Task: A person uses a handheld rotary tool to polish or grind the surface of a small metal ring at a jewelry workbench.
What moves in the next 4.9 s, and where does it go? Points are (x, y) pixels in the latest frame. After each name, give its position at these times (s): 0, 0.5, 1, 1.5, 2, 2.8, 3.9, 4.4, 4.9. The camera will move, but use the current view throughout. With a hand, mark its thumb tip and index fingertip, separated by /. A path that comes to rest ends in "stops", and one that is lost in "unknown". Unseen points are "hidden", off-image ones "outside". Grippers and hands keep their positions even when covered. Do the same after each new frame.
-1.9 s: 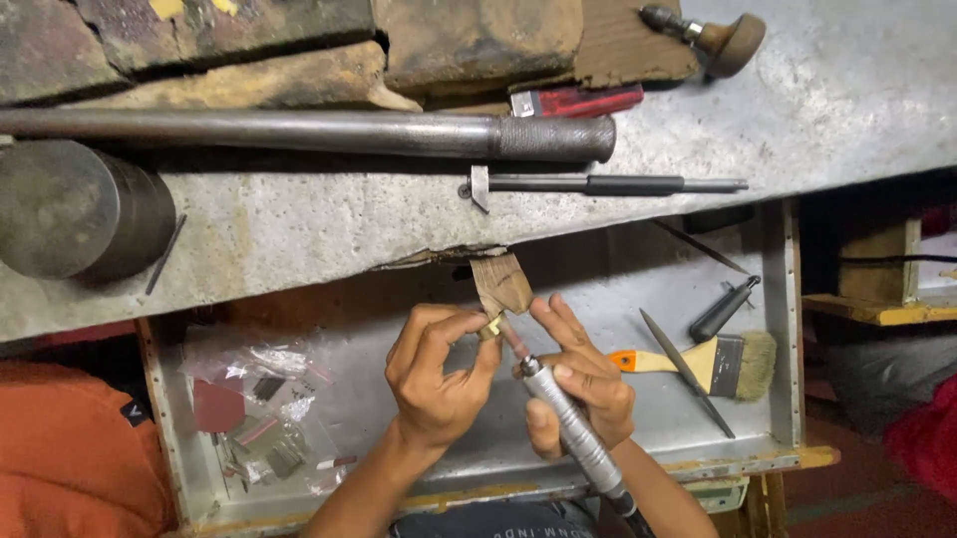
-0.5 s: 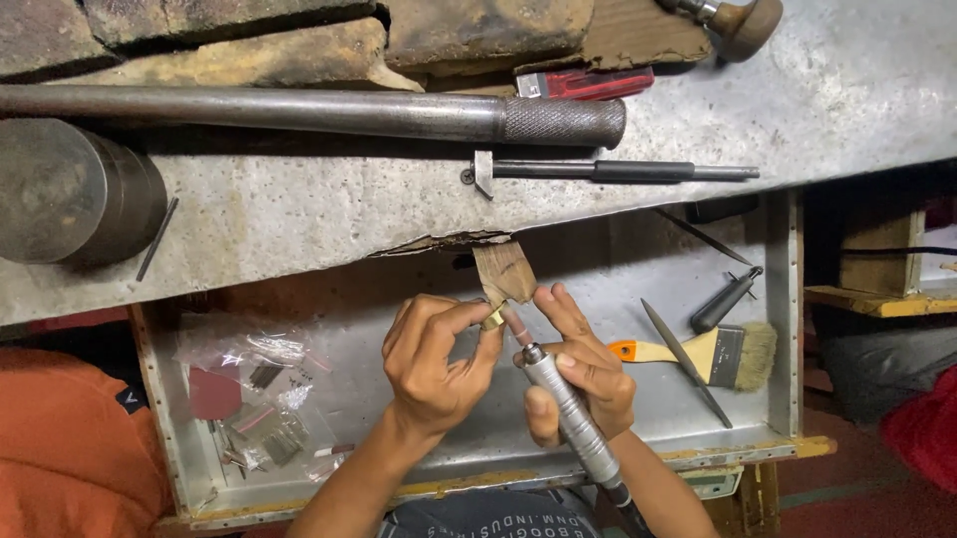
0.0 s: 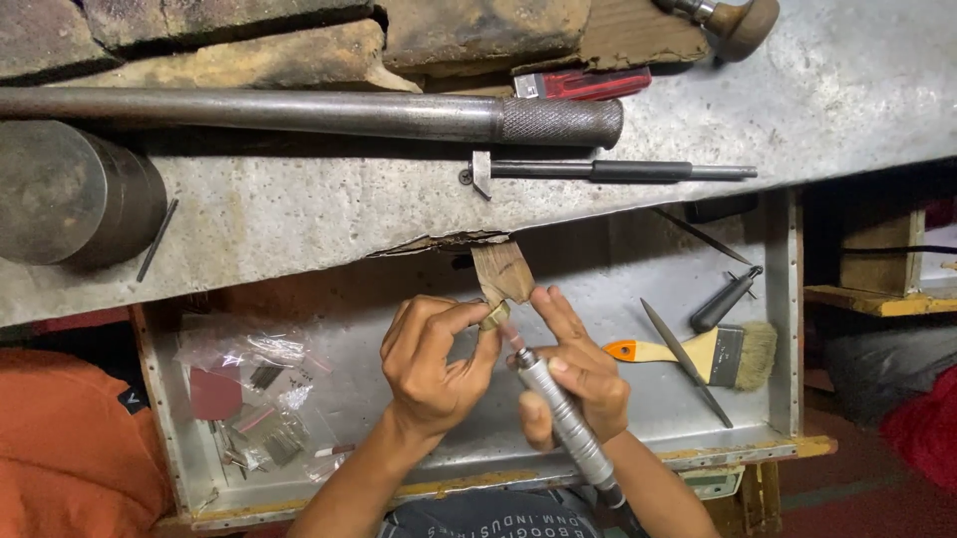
left hand: (490, 310)/(480, 309) (487, 311)/(480, 310) (488, 310)/(481, 309) (501, 337)/(490, 321) (492, 314)/(482, 309) stops
right hand: (531, 398)/(547, 358) (531, 394)/(553, 362) (539, 396)/(558, 357) (545, 405)/(574, 364) (534, 407)/(549, 366) (541, 395)/(557, 363) (527, 414)/(541, 372) (539, 390)/(551, 357) (529, 402)/(544, 365)

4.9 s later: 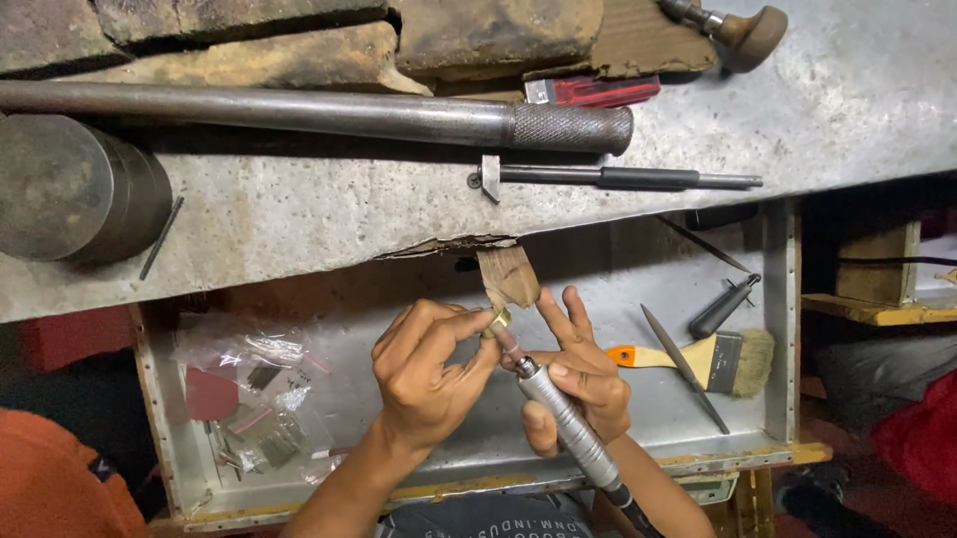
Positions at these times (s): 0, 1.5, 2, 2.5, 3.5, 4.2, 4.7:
silver rotary tool handpiece: (568, 424) (568, 423) (575, 422) (570, 426) (595, 417) (573, 426) (574, 422)
right hand: (533, 406)/(548, 369) (535, 415)/(540, 368) (559, 362)/(520, 354) (547, 369)/(523, 366) (563, 403)/(575, 369) (553, 365)/(519, 361) (559, 363)/(522, 357)

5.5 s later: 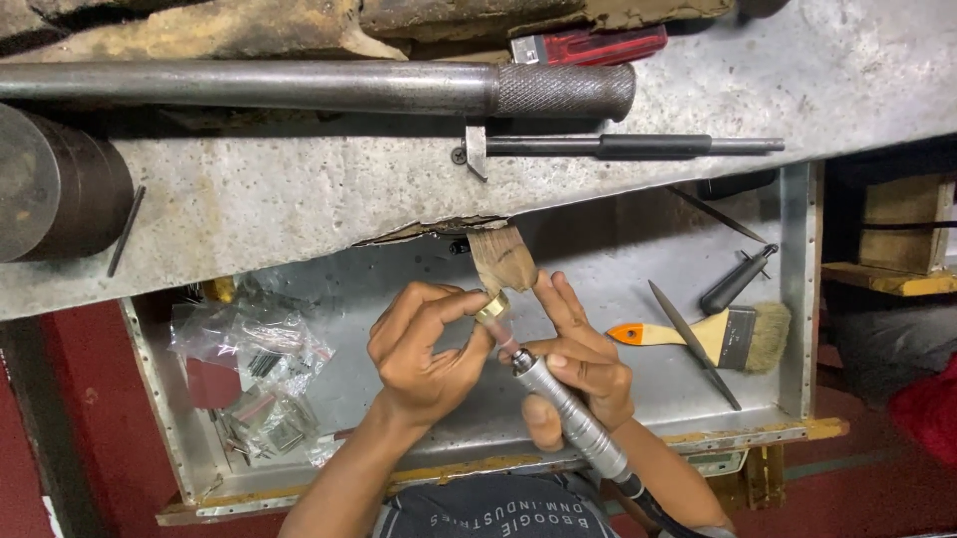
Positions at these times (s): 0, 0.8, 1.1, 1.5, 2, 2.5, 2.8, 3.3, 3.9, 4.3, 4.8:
small gold ring: (493, 308) (481, 329) (491, 311) (492, 306) stops
silver rotary tool handpiece: (570, 414) (588, 404) (592, 405) (582, 402) (567, 410) stops
left hand: (478, 304)/(477, 295) (491, 344)/(453, 323) (488, 310)/(477, 298) (488, 299)/(480, 298) (485, 296)/(480, 297) stops
right hand: (535, 403)/(540, 356) (573, 340)/(531, 344) (569, 356)/(543, 349) (550, 360)/(548, 355) (528, 401)/(541, 353) (522, 386)/(527, 354) stops

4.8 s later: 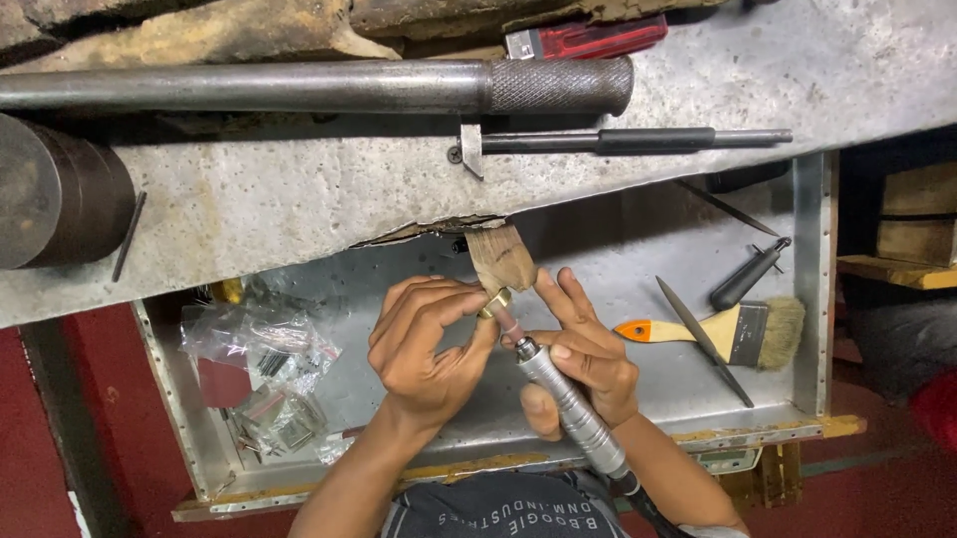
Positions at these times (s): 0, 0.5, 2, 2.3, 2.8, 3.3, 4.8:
right hand: (520, 389)/(531, 357) (524, 384)/(534, 353) (524, 383)/(537, 348) (523, 387)/(536, 350) (520, 388)/(525, 356) (520, 394)/(525, 360) (542, 380)/(553, 343)

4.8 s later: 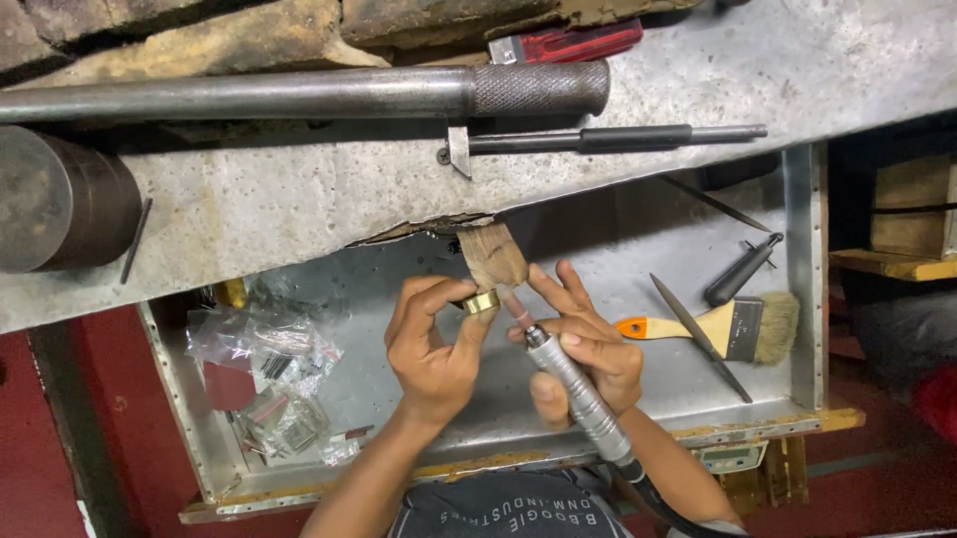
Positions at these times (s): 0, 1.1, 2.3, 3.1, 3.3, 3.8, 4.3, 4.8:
silver rotary tool handpiece: (577, 395) (560, 406) (568, 398) (564, 402) (569, 399) (565, 400) stops
right hand: (535, 372)/(546, 337) (513, 390)/(535, 354) (518, 378)/(526, 349) (513, 384)/(530, 354) (520, 379)/(536, 348) (515, 384)/(537, 350) (511, 388)/(533, 354) (511, 386)/(527, 355)

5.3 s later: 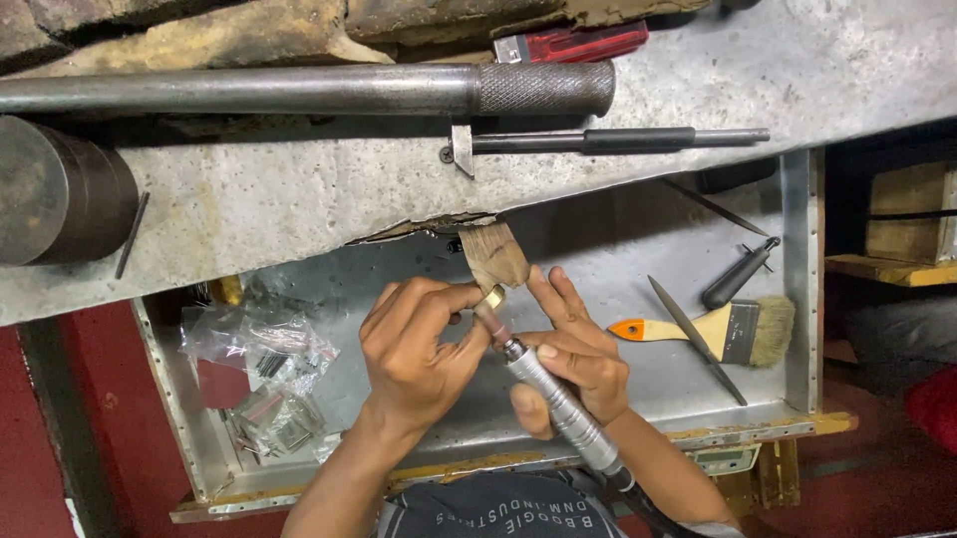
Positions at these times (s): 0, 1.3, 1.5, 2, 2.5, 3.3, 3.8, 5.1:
left hand: (481, 295)/(484, 296) (472, 304)/(476, 306) (468, 308)/(475, 306) (466, 303)/(479, 304) (470, 304)/(478, 306) (469, 302)/(480, 306) (477, 303)/(469, 305) (473, 302)/(470, 312)
right hand: (512, 391)/(535, 357) (515, 380)/(534, 348) (510, 389)/(530, 357) (516, 383)/(521, 357) (523, 374)/(532, 347) (520, 382)/(525, 354) (526, 390)/(533, 353) (528, 393)/(540, 351)

